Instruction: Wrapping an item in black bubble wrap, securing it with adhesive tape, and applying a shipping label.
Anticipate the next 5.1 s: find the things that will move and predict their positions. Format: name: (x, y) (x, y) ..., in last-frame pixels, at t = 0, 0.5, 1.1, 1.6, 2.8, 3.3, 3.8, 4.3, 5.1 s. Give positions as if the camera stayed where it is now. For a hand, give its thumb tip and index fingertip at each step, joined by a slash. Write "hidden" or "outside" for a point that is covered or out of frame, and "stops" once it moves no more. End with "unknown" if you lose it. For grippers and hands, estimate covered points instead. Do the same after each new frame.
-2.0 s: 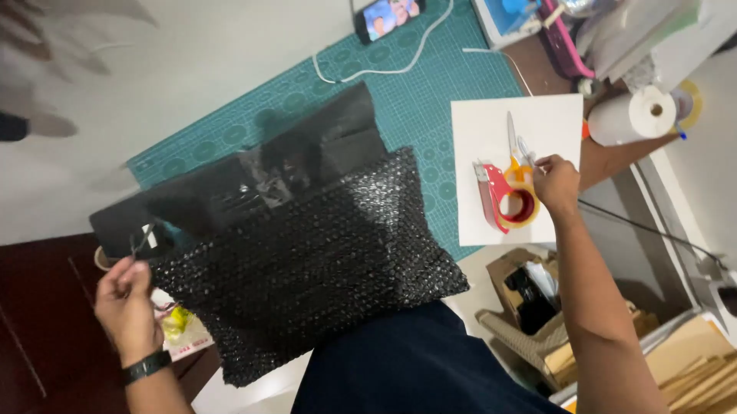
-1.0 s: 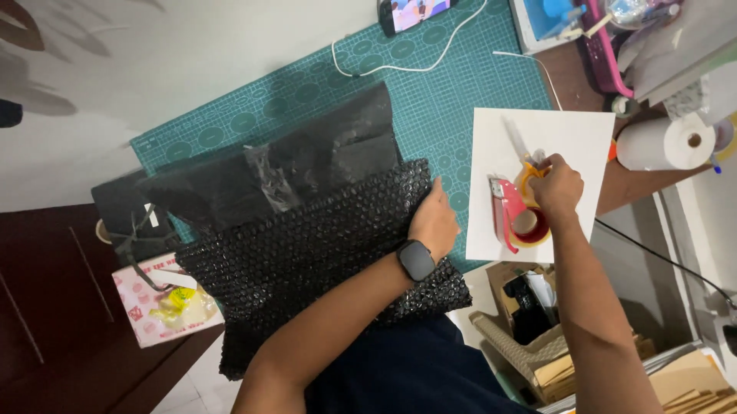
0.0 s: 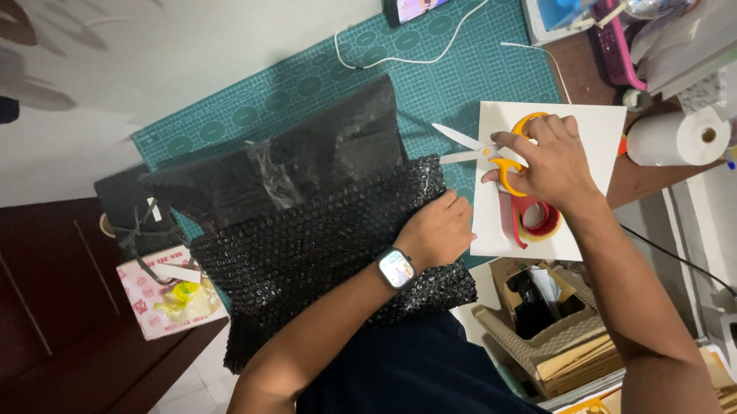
black bubble-wrapped package: (293, 200) (292, 201) (297, 207) (297, 208) (299, 204) (304, 206) (293, 197) (282, 195) (263, 200)
black bubble wrap offcut: (322, 253) (325, 253) (334, 256) (335, 259) (337, 254) (343, 254) (336, 255) (324, 259) (322, 253)
orange-handled scissors: (489, 152) (454, 156) (428, 161) (419, 163) (355, 172) (305, 193) (254, 219) (268, 224) (277, 211)
left hand: (477, 221)/(456, 232) (473, 228)/(457, 231) (468, 225)/(453, 237) (471, 223)/(450, 239) (478, 236)/(466, 240) (492, 230)/(486, 240) (490, 208)/(484, 213) (461, 202)/(457, 206) (404, 247)/(403, 248)
right hand: (509, 166)/(496, 139) (469, 155)/(462, 142) (448, 146)/(440, 143) (443, 150)/(437, 145) (382, 136)/(380, 140) (332, 174)/(323, 164) (284, 192)/(270, 189) (306, 198)/(289, 195) (311, 184)/(312, 180)

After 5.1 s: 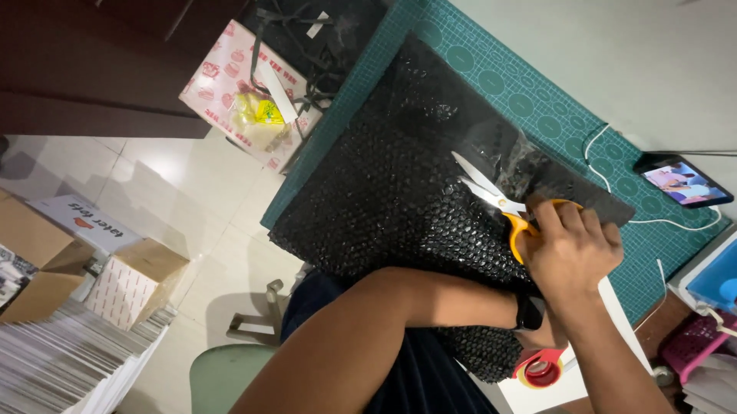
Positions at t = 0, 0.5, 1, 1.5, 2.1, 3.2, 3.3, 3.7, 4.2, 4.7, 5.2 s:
black bubble-wrapped package: (461, 161) (465, 160) (480, 189) (480, 189) (480, 189) (463, 237) (464, 232) (487, 239) (494, 245) (465, 205) (471, 202)
black bubble wrap offcut: (397, 219) (397, 219) (390, 220) (426, 243) (429, 277) (286, 261) hidden hidden hidden hidden hidden
orange-handled scissors: (503, 204) (470, 180) (369, 73) (661, 267) (600, 324) stops
left hand: (480, 299)/(473, 295) (472, 296)/(467, 292) (556, 323)/(549, 318) (551, 364)/(541, 357) (491, 274)/(493, 272) (256, 289)/(260, 270) unknown
right hand: (531, 211)/(540, 213) (498, 185)/(504, 186) (387, 56)/(403, 87) (631, 275)/(652, 292) (635, 278)/(650, 275) (487, 210)/(501, 193) (490, 207)/(504, 193) (540, 221)/(553, 210) (527, 272)/(537, 281) (476, 313)/(471, 302) (487, 241)/(481, 230)

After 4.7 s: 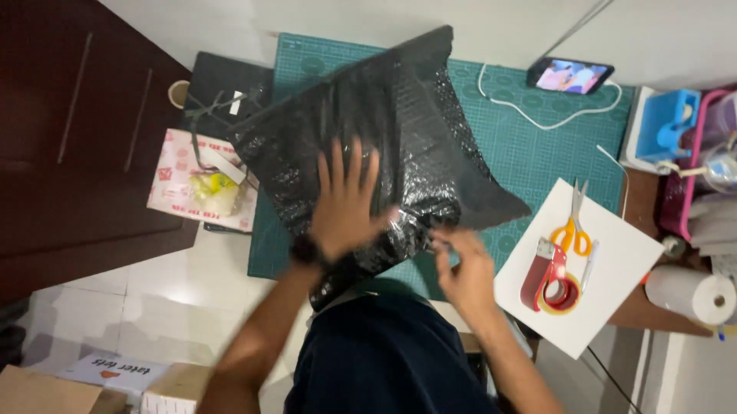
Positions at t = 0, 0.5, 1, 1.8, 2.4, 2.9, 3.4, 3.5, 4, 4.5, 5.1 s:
black bubble-wrapped package: (374, 161) (376, 157) (372, 172) (375, 167) (373, 163) (369, 163) (382, 161) (383, 159) (384, 157) (339, 170) (322, 166)
red tape dispenser: (550, 281) (550, 281) (550, 281) (550, 281) (550, 281) (550, 281) (550, 281) (550, 281) (557, 275) (536, 210) (440, 132)
left hand: (398, 202)/(376, 148) (341, 204)/(351, 184) (232, 141)/(252, 111) (368, 218)/(373, 199) (388, 226)/(380, 211) (393, 223)/(378, 211) (392, 220)/(390, 220) (390, 219)/(389, 225) (396, 221)/(393, 220) (383, 225)/(384, 226) (376, 221)/(378, 224)
right hand: (434, 246)/(423, 238) (409, 182)/(398, 175) (410, 78)/(379, 68) (425, 197)/(408, 190) (426, 200)/(410, 196) (422, 208)/(408, 204) (448, 216)/(437, 208) (491, 230)/(490, 220) (535, 287)/(562, 275) (582, 223)/(567, 217) (461, 153)/(460, 96)

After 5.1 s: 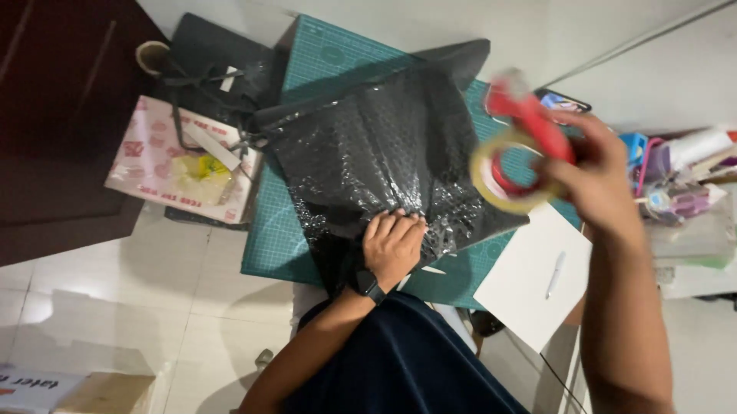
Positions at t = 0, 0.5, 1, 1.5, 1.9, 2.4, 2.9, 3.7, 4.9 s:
black bubble-wrapped package: (374, 161) (383, 178) (414, 161) (441, 159) (429, 169) (429, 170) (401, 175) (390, 145) (461, 136)
red tape dispenser: (521, 144) (422, 118) (484, 299) (506, 294) (543, 274) stops
left hand: (424, 221)/(423, 225) (424, 221)/(423, 222) (435, 222)/(435, 222) (466, 263)/(480, 233) (418, 106)/(417, 78) (375, 90)/(380, 78) (316, 95)/(313, 113) (247, 85)/(259, 76) (463, 168)/(479, 132)
right hand: (539, 165)/(543, 113) (408, 114)/(419, 113) (476, 329)/(484, 299) (484, 292)/(483, 283) (509, 278)/(528, 263) (452, 229)/(460, 225) (492, 205)/(477, 196) (463, 212)/(464, 206) (517, 207)/(528, 195)

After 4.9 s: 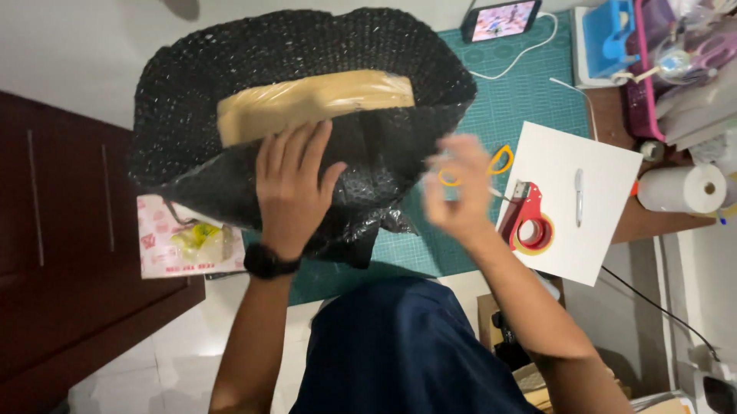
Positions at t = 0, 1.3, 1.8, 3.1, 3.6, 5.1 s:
black bubble-wrapped package: (317, 138) (304, 131) (308, 149) (306, 148) (305, 144) (297, 155)
left hand: (341, 164)/(328, 127) (345, 162)/(349, 137) (339, 159)/(324, 183) (333, 160)/(347, 149) (355, 172)/(357, 148) (353, 200)/(342, 141)
right hand: (426, 173)/(432, 156) (338, 77)/(332, 85) (354, 150)/(338, 137) (504, 99)/(529, 96) (423, 111)/(430, 96) (499, 228)/(530, 213)

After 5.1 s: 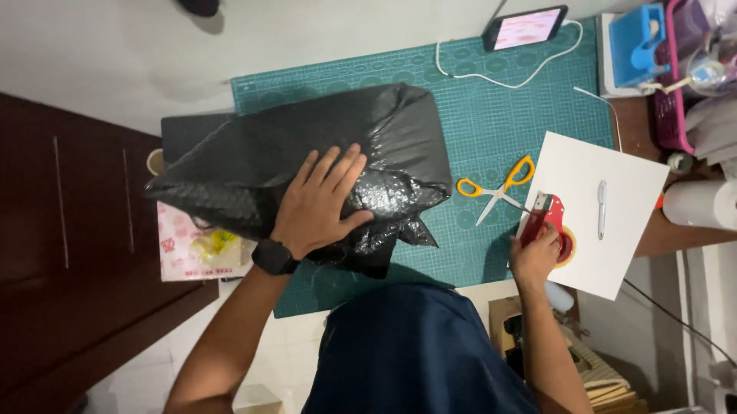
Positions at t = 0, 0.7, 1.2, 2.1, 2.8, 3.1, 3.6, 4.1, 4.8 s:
black bubble-wrapped package: (322, 173) (288, 188) (277, 184) (318, 191) (328, 178) (348, 221) (365, 243) (365, 243) (339, 240)
red tape dispenser: (546, 227) (341, 137) (294, 161) (418, 311) (520, 277) (536, 258) (527, 285) (488, 305) (482, 324)
left hand: (376, 216)/(366, 157) (363, 233)/(352, 163) (354, 206)/(348, 163) (387, 219)/(386, 178) (329, 95)/(308, 102) (305, 159)/(288, 174) (454, 239)/(442, 206) (431, 250)/(430, 260) (356, 145)/(348, 150)
right hand: (517, 238)/(551, 223) (387, 110)/(391, 70) (335, 109)/(356, 128) (401, 279)/(409, 266) (495, 286)/(504, 256) (502, 275)/(510, 242) (500, 318)/(505, 290) (464, 336)/(466, 302) (473, 359)/(473, 314)

